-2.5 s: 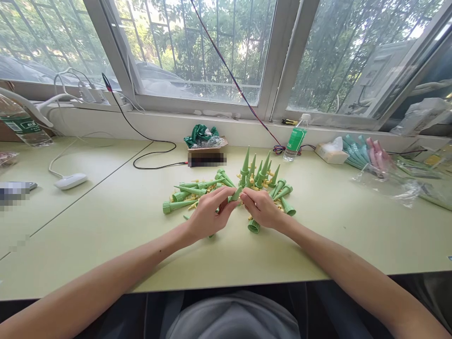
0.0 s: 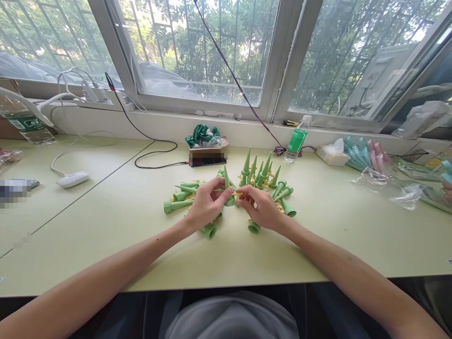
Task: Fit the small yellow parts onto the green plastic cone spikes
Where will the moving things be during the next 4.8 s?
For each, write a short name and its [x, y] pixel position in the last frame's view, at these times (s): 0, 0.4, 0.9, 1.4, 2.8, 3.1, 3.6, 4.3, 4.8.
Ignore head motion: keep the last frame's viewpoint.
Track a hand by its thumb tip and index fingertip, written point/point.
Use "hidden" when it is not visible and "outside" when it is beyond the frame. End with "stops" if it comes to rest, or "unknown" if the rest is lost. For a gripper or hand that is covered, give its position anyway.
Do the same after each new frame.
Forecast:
green plastic cone spike: [228, 187] [228, 188] [229, 188] [233, 193] [236, 197] [236, 197] [237, 196] [238, 202] [230, 189]
left hand: [236, 189]/[232, 191] [235, 189]/[232, 191] [235, 191]/[232, 194] [238, 197]/[235, 197] [237, 204]/[237, 204] [237, 203]/[237, 204] [238, 203]/[238, 202] [239, 209]/[246, 205] [236, 190]/[233, 190]
right hand: [239, 201]/[236, 196] [239, 201]/[237, 196] [240, 201]/[237, 197] [241, 198]/[242, 204] [243, 197]/[247, 206] [243, 197]/[248, 206] [244, 195]/[250, 205] [242, 192]/[253, 206] [241, 195]/[238, 199]

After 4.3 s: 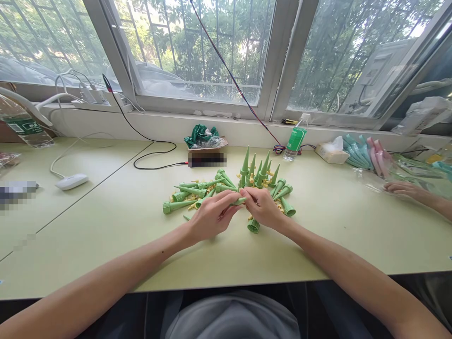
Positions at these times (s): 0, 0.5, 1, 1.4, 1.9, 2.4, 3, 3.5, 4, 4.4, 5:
green plastic cone spike: [237, 202] [229, 189] [233, 194] [235, 196] [234, 195] [229, 188] stops
left hand: [239, 208]/[245, 205] [235, 189]/[232, 190] [236, 200]/[235, 199] [237, 202]/[238, 203] [237, 200]/[236, 200] [236, 192]/[234, 191] stops
right hand: [241, 191]/[253, 205] [240, 195]/[238, 199] [240, 194]/[245, 206] [239, 192]/[249, 206] [239, 191]/[247, 206] [238, 193]/[240, 199] stops

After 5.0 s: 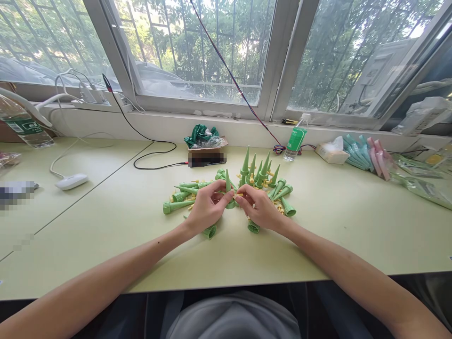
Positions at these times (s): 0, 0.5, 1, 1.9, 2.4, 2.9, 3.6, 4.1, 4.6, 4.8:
green plastic cone spike: [229, 188] [229, 189] [229, 189] [229, 189] [230, 191] [232, 193] [237, 201] [236, 196] [229, 189] [230, 189]
left hand: [237, 193]/[234, 194] [236, 193]/[234, 193] [236, 193]/[232, 196] [236, 193]/[233, 195] [238, 197]/[234, 198] [237, 200]/[234, 200] [238, 208]/[238, 210] [239, 203]/[237, 202] [237, 191]/[233, 193] [237, 193]/[234, 194]
right hand: [235, 198]/[238, 201] [236, 198]/[238, 202] [236, 198]/[238, 202] [236, 197]/[239, 202] [237, 197]/[243, 205] [238, 196]/[249, 206] [239, 191]/[249, 210] [239, 190]/[247, 205] [238, 196]/[235, 199] [238, 196]/[237, 201]

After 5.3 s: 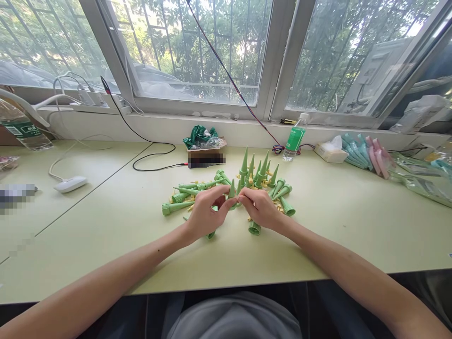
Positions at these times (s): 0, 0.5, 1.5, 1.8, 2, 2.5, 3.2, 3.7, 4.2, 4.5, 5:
green plastic cone spike: [232, 194] [234, 197] [227, 188] [231, 191] [233, 195] [236, 204] [234, 196] [229, 189] [232, 191] [235, 197] [239, 201]
left hand: [236, 200]/[234, 199] [235, 203]/[235, 204] [235, 192]/[232, 191] [236, 200]/[235, 197] [236, 204]/[238, 199] [236, 210]/[246, 203] [237, 203]/[239, 201] [237, 192]/[233, 193] [240, 200]/[233, 199] [237, 204]/[239, 203] [236, 205]/[244, 200]
right hand: [239, 196]/[243, 206] [240, 195]/[248, 207] [239, 199]/[238, 197] [240, 197]/[244, 203] [243, 194]/[249, 204] [243, 193]/[254, 205] [241, 190]/[246, 198] [239, 195]/[240, 200] [242, 193]/[248, 203] stops

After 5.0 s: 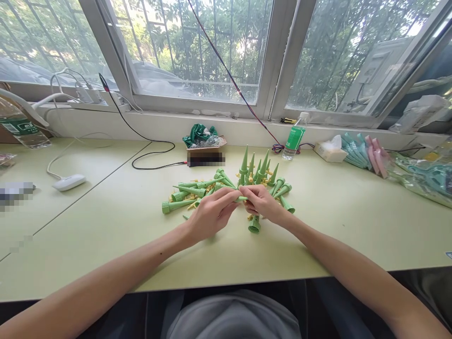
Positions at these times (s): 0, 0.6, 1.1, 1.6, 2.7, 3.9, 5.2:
green plastic cone spike: [239, 200] [229, 188] [234, 193] [235, 198] [230, 190] [228, 188] [233, 192]
left hand: [235, 204]/[244, 199] [237, 189]/[234, 190] [239, 201]/[235, 202] [237, 204]/[239, 204] [237, 192]/[234, 193] [236, 191]/[233, 191] [238, 200]/[236, 199]
right hand: [239, 187]/[249, 201] [239, 191]/[241, 196] [240, 189]/[251, 202] [241, 190]/[251, 203] [240, 194]/[244, 202] [238, 193]/[239, 196] [240, 189]/[245, 198]

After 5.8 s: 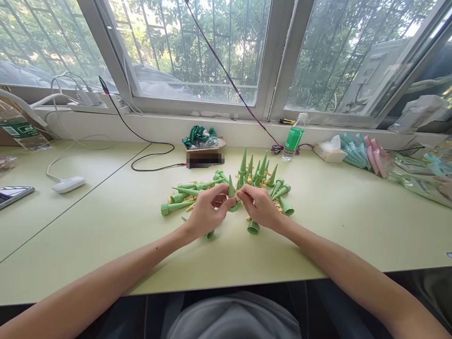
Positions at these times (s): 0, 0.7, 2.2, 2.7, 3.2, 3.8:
green plastic cone spike: [232, 193] [229, 190] [232, 194] [241, 205] [234, 197] [231, 194]
left hand: [239, 200]/[232, 200] [236, 193]/[232, 194] [240, 199]/[231, 202] [235, 211]/[249, 206] [238, 201]/[234, 204] [239, 195]/[233, 199]

